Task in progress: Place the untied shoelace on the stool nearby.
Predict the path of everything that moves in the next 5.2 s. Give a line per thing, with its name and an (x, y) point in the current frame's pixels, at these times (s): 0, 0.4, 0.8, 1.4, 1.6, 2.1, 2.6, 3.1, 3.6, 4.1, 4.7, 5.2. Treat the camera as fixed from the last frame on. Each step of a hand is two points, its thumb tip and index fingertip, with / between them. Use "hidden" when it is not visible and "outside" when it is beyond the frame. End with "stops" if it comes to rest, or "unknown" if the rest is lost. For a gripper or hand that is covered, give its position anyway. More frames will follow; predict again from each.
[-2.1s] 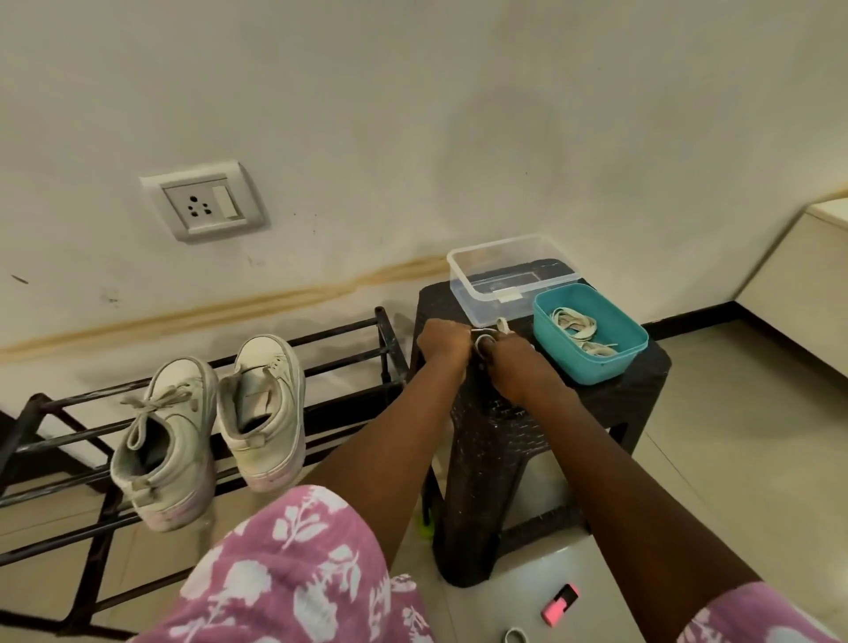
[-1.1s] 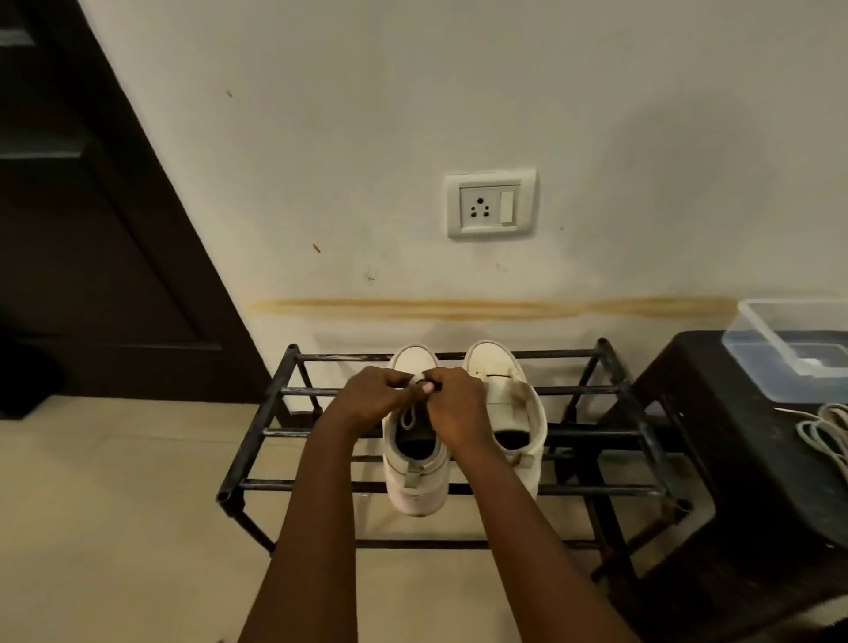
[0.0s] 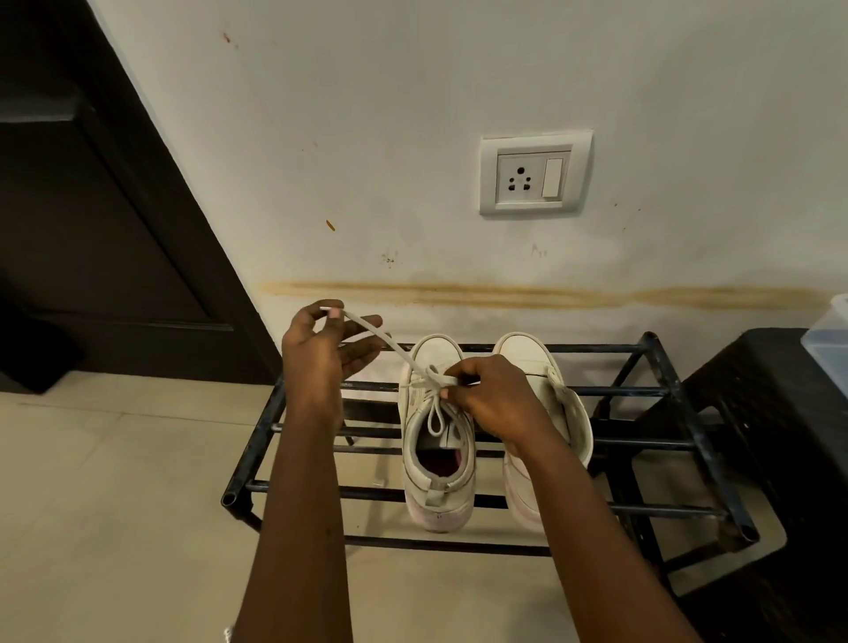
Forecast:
white shoelace: (427, 379) (431, 381) (418, 394) (445, 386) (446, 389) (439, 385) (439, 387) (437, 377) (432, 383) (436, 384) (433, 384) (443, 385)
left hand: (330, 308)/(342, 303) (280, 312)/(289, 301) (298, 336)/(298, 319) (433, 378)/(436, 375) (435, 381)/(437, 377) (421, 384)/(425, 384) (427, 384)/(426, 384) (398, 353)/(406, 342) (336, 341)/(340, 352) (435, 393)/(414, 418) (423, 391)/(408, 388) (433, 388)/(422, 403)
right hand: (441, 388)/(439, 377) (463, 371)/(457, 361) (449, 381)/(441, 378) (507, 341)/(508, 357) (464, 378)/(450, 379) (456, 384)/(460, 408) (450, 384)/(451, 400) (483, 347)/(480, 329) (518, 315)/(514, 287) (450, 383)/(443, 379) (446, 392)/(440, 386) (480, 374)/(478, 364)

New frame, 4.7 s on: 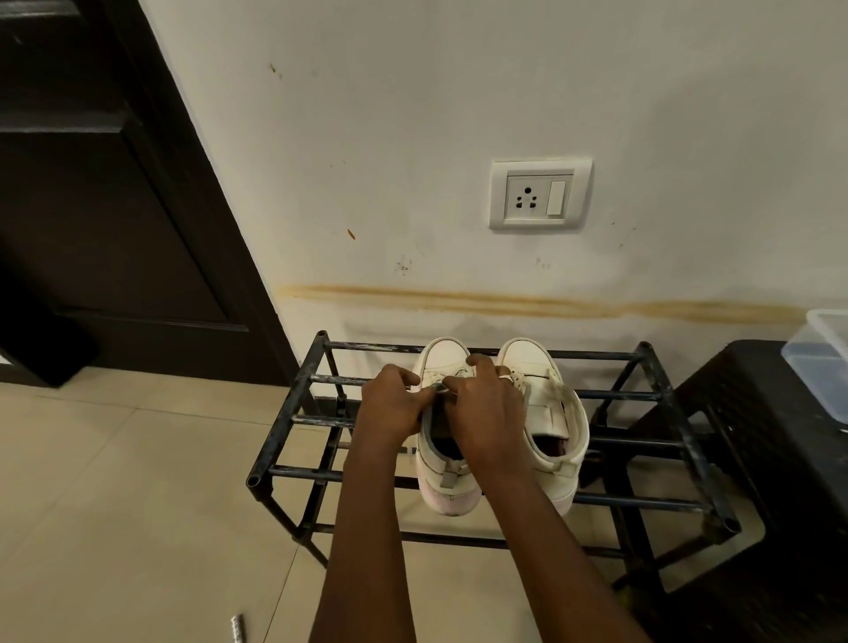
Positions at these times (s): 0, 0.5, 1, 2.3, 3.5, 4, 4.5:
white shoelace: (443, 381) (452, 382) (443, 384) (457, 378) (456, 373) (464, 379) (458, 382)
left hand: (435, 385)/(421, 383) (444, 382)/(433, 397) (433, 394)/(423, 404) (434, 400)/(419, 408) (434, 398)/(418, 401) (439, 377)/(441, 371) (427, 372)/(428, 382)
right hand: (455, 388)/(450, 382) (487, 371)/(485, 363) (446, 381)/(448, 375) (529, 344)/(522, 342) (496, 354)/(488, 356) (490, 380)/(481, 354) (475, 393)/(484, 388)

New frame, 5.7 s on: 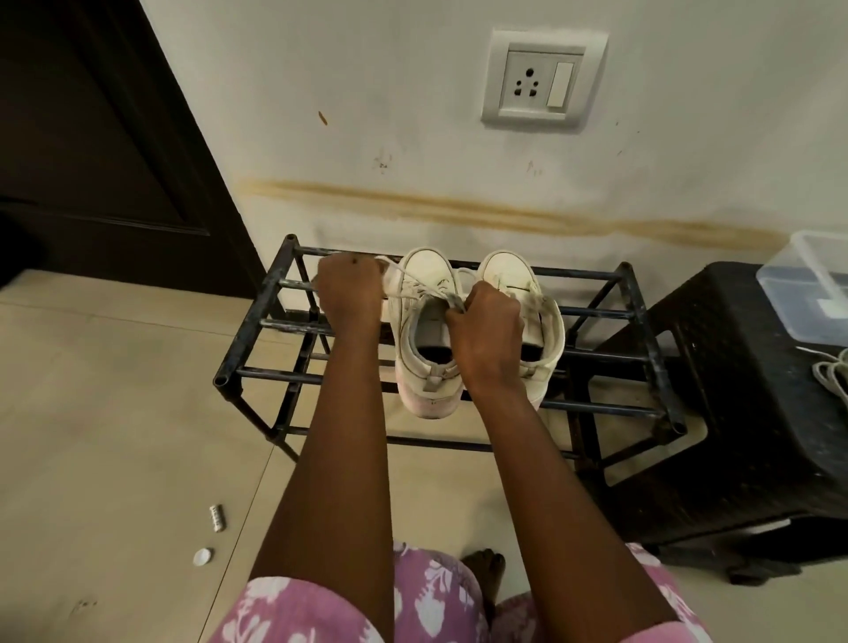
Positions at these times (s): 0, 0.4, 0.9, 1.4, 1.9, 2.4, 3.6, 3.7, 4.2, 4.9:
white shoelace: (421, 286) (431, 290) (439, 289) (412, 284) (442, 288) (420, 290) (423, 291) (425, 290) (442, 292) (416, 288)
left hand: (366, 267)/(370, 274) (412, 272)/(426, 251) (432, 287)/(424, 287) (316, 261)/(312, 263) (431, 283)/(433, 269) (376, 260)/(381, 262) (393, 279)/(403, 292) (397, 282)/(408, 281) (429, 285)/(426, 286) (366, 268)/(381, 236)

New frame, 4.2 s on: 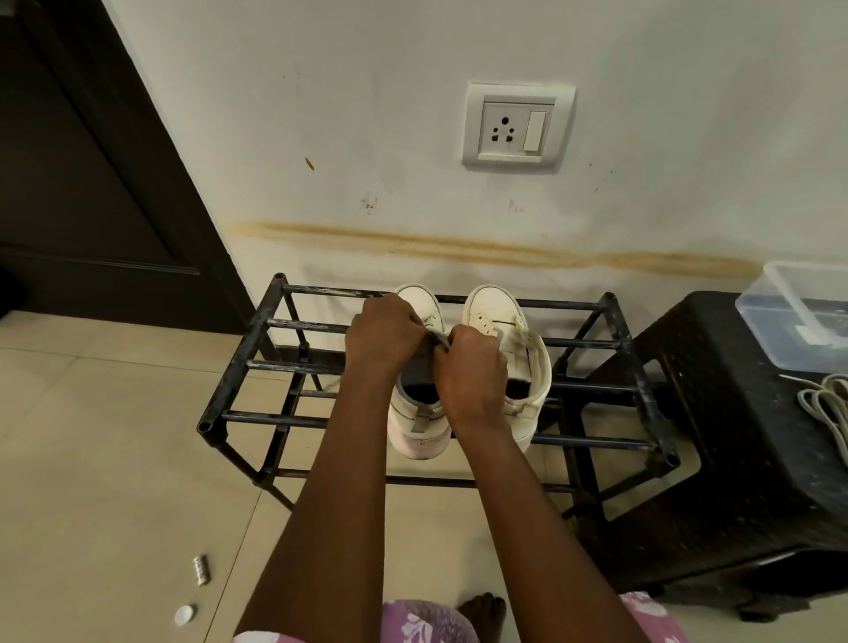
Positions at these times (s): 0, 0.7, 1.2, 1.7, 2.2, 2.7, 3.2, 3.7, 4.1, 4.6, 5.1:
white shoelace: (429, 329) (403, 326) (427, 328) (418, 326) (398, 328) (430, 328) (415, 324) (393, 334) (400, 332) (409, 325) (403, 326)
left hand: (416, 323)/(413, 322) (353, 308)/(367, 276) (426, 327)/(424, 325) (401, 313)/(399, 306) (303, 286)/(286, 276) (422, 325)/(420, 323) (394, 311)/(400, 318) (371, 311)/(365, 300) (399, 369)/(387, 370) (411, 336)/(397, 360) (408, 343)/(399, 358)
right hand: (451, 335)/(454, 334) (448, 336)/(454, 335) (452, 334)/(454, 334) (449, 336)/(455, 334) (449, 336)/(455, 332) (451, 333)/(454, 332) (450, 335)/(456, 333) (429, 335)/(418, 315) (427, 322)/(418, 323) (429, 317)/(420, 316) (415, 318)/(415, 309)

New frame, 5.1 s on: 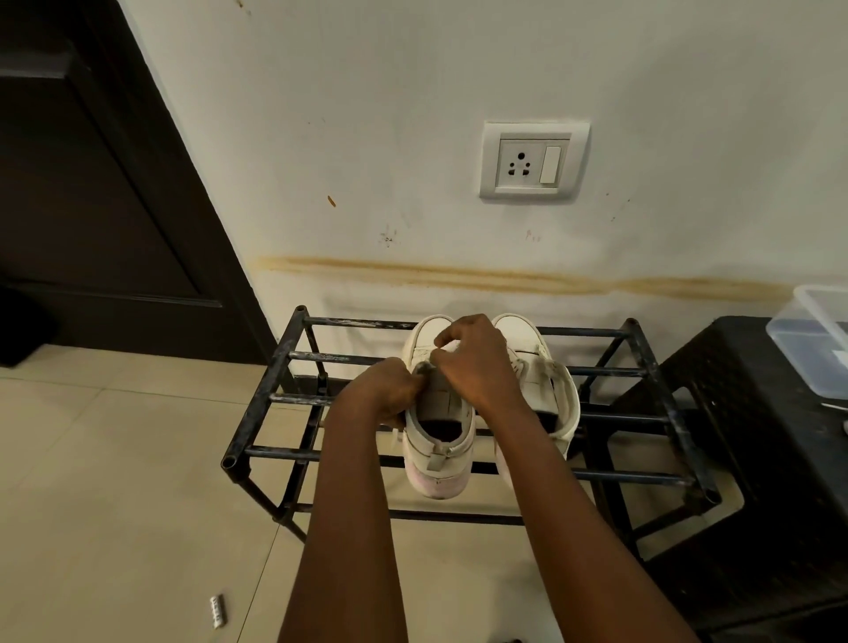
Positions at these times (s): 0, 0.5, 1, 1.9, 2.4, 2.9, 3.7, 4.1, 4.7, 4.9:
white shoelace: (425, 358) (432, 357) (451, 355) (449, 353) (448, 357) (423, 356) (443, 354) (420, 357) (427, 356) (441, 355)
right hand: (437, 350)/(437, 341) (454, 345)/(456, 342) (517, 337)/(518, 335) (505, 328)/(490, 325) (483, 335)/(484, 309) (433, 355)/(431, 350) (529, 333)/(518, 337) (431, 363)/(427, 352) (434, 359)/(436, 364) (457, 342)/(455, 365)

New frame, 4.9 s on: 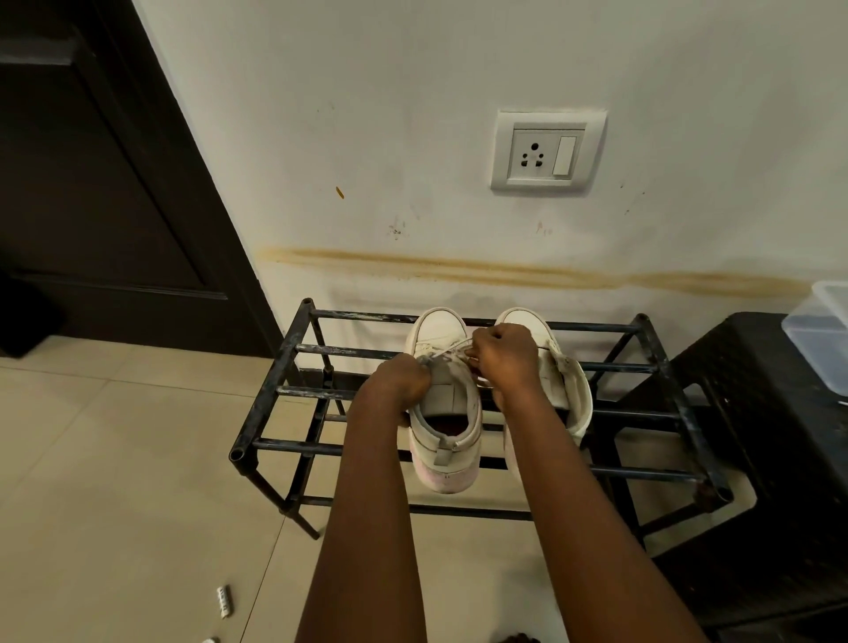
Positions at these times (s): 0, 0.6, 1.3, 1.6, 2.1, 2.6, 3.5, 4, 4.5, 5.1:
white shoelace: (452, 350) (429, 348) (459, 354) (431, 350) (454, 350) (442, 351) (452, 352) (466, 350) stops
left hand: (426, 367)/(421, 377) (427, 375)/(425, 381) (427, 366)/(423, 380) (426, 374)/(425, 384) (424, 371)/(420, 379) (424, 372)/(422, 381) (425, 367)/(421, 380) (424, 372)/(420, 380) (428, 365)/(417, 373) (439, 349)/(439, 346)
right hand: (468, 336)/(466, 360) (444, 350)/(445, 339) (518, 326)/(521, 318) (441, 352)/(444, 340) (512, 314)/(505, 309) (460, 340)/(459, 326) (480, 334)/(472, 334) (529, 322)/(524, 319) (520, 308)/(512, 309) (468, 360)/(465, 349)

